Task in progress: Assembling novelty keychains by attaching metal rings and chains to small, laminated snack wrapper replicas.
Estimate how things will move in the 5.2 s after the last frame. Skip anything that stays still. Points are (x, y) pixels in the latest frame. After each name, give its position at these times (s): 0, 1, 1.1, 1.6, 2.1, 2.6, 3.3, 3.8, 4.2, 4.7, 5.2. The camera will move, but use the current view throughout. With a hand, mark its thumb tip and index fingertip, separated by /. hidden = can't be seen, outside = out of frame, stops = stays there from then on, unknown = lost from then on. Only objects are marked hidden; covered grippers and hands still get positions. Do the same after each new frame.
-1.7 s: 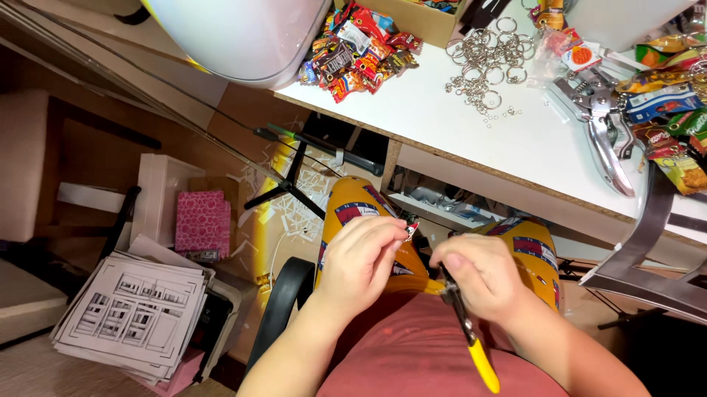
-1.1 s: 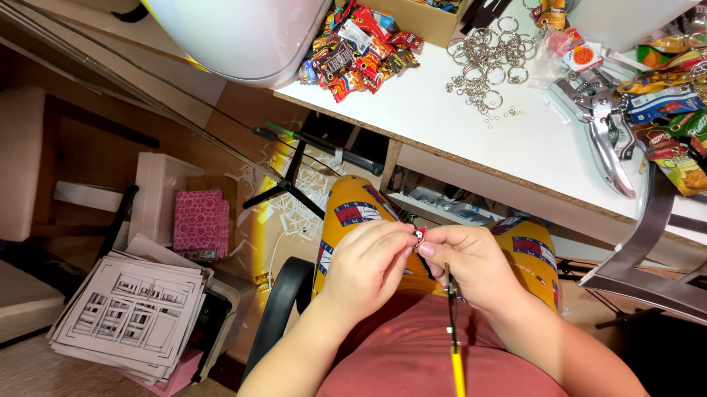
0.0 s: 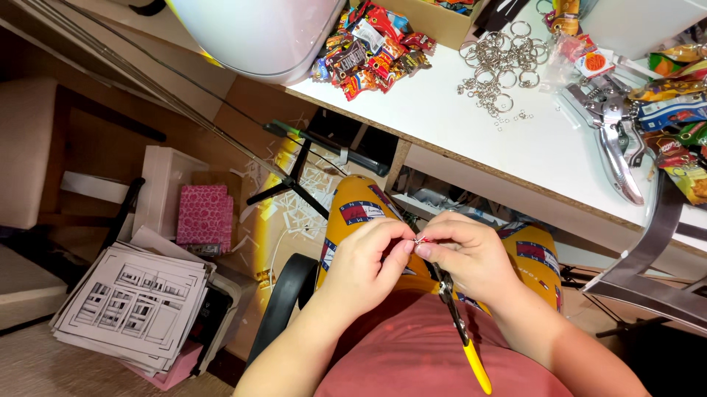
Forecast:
yellow-handled pliers: (456, 316) (465, 325) (465, 325) (459, 322) (426, 302) (404, 316) (417, 300) (433, 299) (435, 294) (444, 294) (473, 302)
small red snack packet charm: (416, 241) (418, 262) (418, 262) (418, 251) (408, 232) (391, 230) (386, 229) (393, 230) (391, 227) (398, 240) (399, 248)
left hand: (408, 239)/(413, 239) (415, 251)/(429, 251) (416, 251)/(430, 249) (415, 247)/(419, 244) (401, 236)/(405, 233) (385, 231)/(389, 226) (383, 239)/(388, 236) (386, 245)/(392, 238) (385, 239)/(391, 234) (388, 246)/(395, 245) (395, 244)/(400, 243)
right hand: (418, 247)/(416, 239) (421, 260)/(421, 254) (421, 259)/(423, 251) (421, 253)/(425, 246) (430, 340)/(423, 236) (393, 342)/(419, 298) (388, 297)/(410, 277) (408, 290)/(412, 290) (411, 280)/(412, 286) (426, 286)/(418, 297) (454, 286)/(434, 304)

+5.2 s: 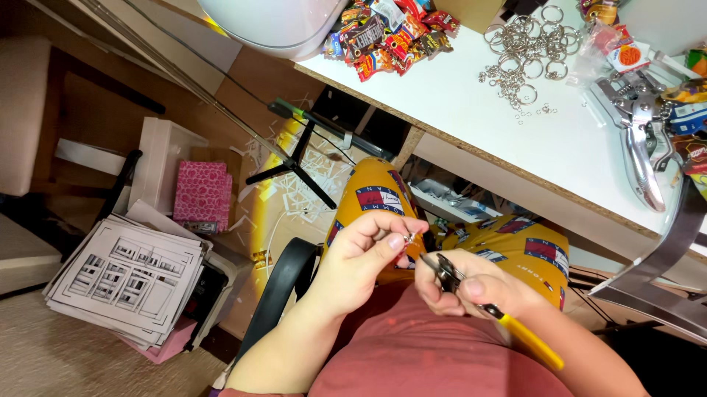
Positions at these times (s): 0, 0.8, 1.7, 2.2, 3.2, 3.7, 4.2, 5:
yellow-handled pliers: (481, 303) (396, 276) (419, 240) (422, 236) (413, 275) (406, 281) (410, 282) (455, 291)
small red snack packet charm: (405, 241) (368, 239) (351, 220) (369, 235) (375, 240) (362, 247) (364, 247) (363, 265)
left hand: (402, 237)/(407, 237) (358, 227)/(365, 225) (334, 204)/(337, 198) (361, 222)/(368, 218) (366, 244)/(374, 242) (355, 259)/(364, 255) (358, 258)/(367, 254) (362, 239)/(369, 234)
right hand: (464, 287)/(439, 301) (377, 291)/(388, 248) (410, 236)/(386, 248) (406, 229)/(410, 218) (390, 281)/(398, 258) (386, 283)/(415, 266) (387, 287)/(409, 269) (435, 291)/(414, 291)

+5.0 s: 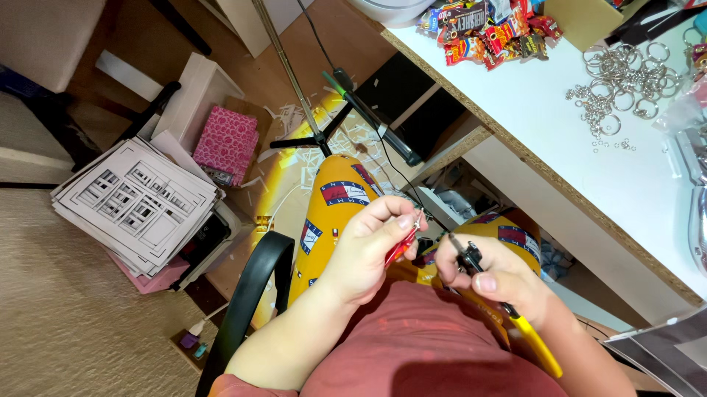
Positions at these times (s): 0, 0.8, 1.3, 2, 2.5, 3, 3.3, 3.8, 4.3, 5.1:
yellow-handled pliers: (495, 292) (458, 254) (473, 283) (502, 212) (504, 174) (484, 176) (481, 160) (449, 108) (450, 174) (521, 131)
small red snack packet charm: (402, 244) (405, 260) (414, 230) (453, 121) (443, 102) (433, 117) (437, 120) (423, 119) (369, 108) (414, 104)
left hand: (409, 218)/(415, 215) (423, 235)/(429, 237) (430, 203)/(439, 207) (453, 117)/(462, 109) (472, 90)/(469, 63) (458, 111)/(453, 99) (452, 114)/(451, 106) (435, 113)/(428, 106) (361, 89)/(349, 94) (408, 120)/(405, 107)
right hand: (478, 286)/(445, 284) (450, 252)/(445, 226) (460, 223)/(449, 203) (479, 104)/(463, 105) (476, 76)/(464, 81) (467, 105)/(461, 107) (493, 67)/(484, 56) (477, 65)/(461, 68) (433, 185)/(378, 149) (500, 108)/(485, 112)

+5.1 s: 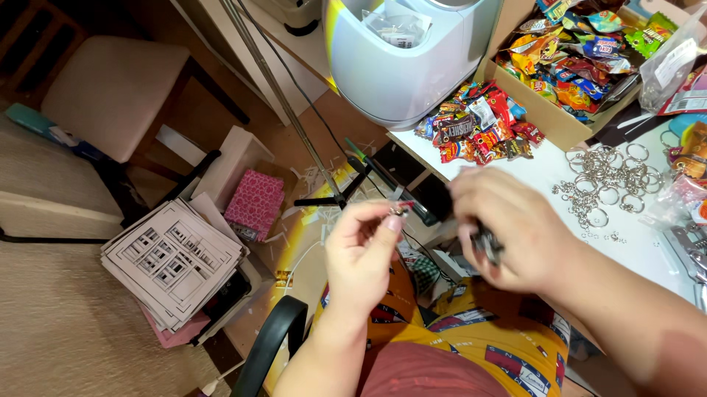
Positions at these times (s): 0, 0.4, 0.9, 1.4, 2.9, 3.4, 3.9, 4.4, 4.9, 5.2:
yellow-handled pliers: (486, 243) (453, 228) (444, 232) (443, 229) (443, 232) (441, 231) (443, 231) (445, 239) stops
small red snack packet charm: (402, 207) (391, 245) (387, 252) (385, 254) (387, 256) (389, 255) (387, 256) (381, 249) (388, 254) (389, 258)
left hand: (397, 220)/(395, 209) (417, 230)/(413, 224) (413, 238)/(416, 235) (408, 236)/(415, 232) (409, 241)/(417, 244) (409, 240)/(417, 238) (410, 241)/(418, 235) (393, 237)/(402, 230) (413, 245)/(414, 236) (415, 245)/(418, 239)
right hand: (466, 224)/(458, 223) (452, 211)/(463, 199) (458, 217)/(458, 201) (466, 209)/(468, 209) (449, 218)/(462, 212) (444, 215)/(466, 219) (452, 218)/(463, 206) (443, 253)/(438, 227) (451, 232)/(455, 208) (452, 231)/(456, 211)

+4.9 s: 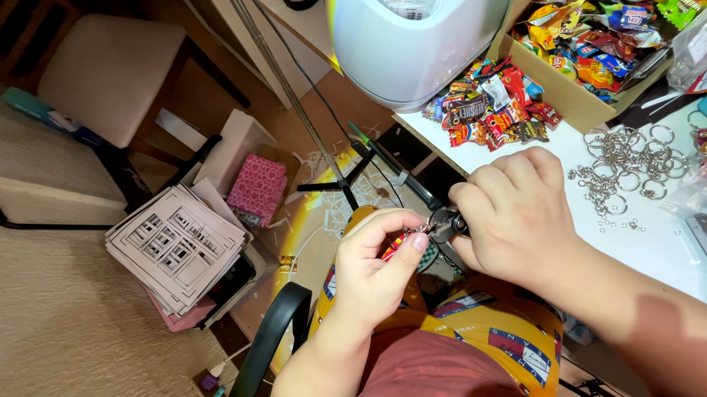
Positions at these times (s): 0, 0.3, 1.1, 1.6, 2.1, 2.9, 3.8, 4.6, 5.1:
yellow-handled pliers: (453, 224) (453, 226) (464, 240) (459, 257) (456, 246) stops
small red snack packet charm: (395, 245) (396, 249) (414, 217) (422, 221) (423, 211) (420, 209) (424, 213) (404, 236) (407, 229)
left hand: (422, 235)/(423, 225) (424, 235)/(427, 228) (405, 227)/(409, 219) (415, 225)/(421, 219) (417, 225)/(425, 217) (423, 227)/(424, 218) (415, 224)/(419, 216) stops
right hand: (461, 220)/(466, 196) (462, 220)/(467, 199) (456, 255)/(448, 236) (449, 280)/(450, 290) (442, 267)/(448, 277) (441, 265)/(451, 275) (444, 257)/(448, 270) (441, 262)/(445, 270) (438, 266)/(445, 275)

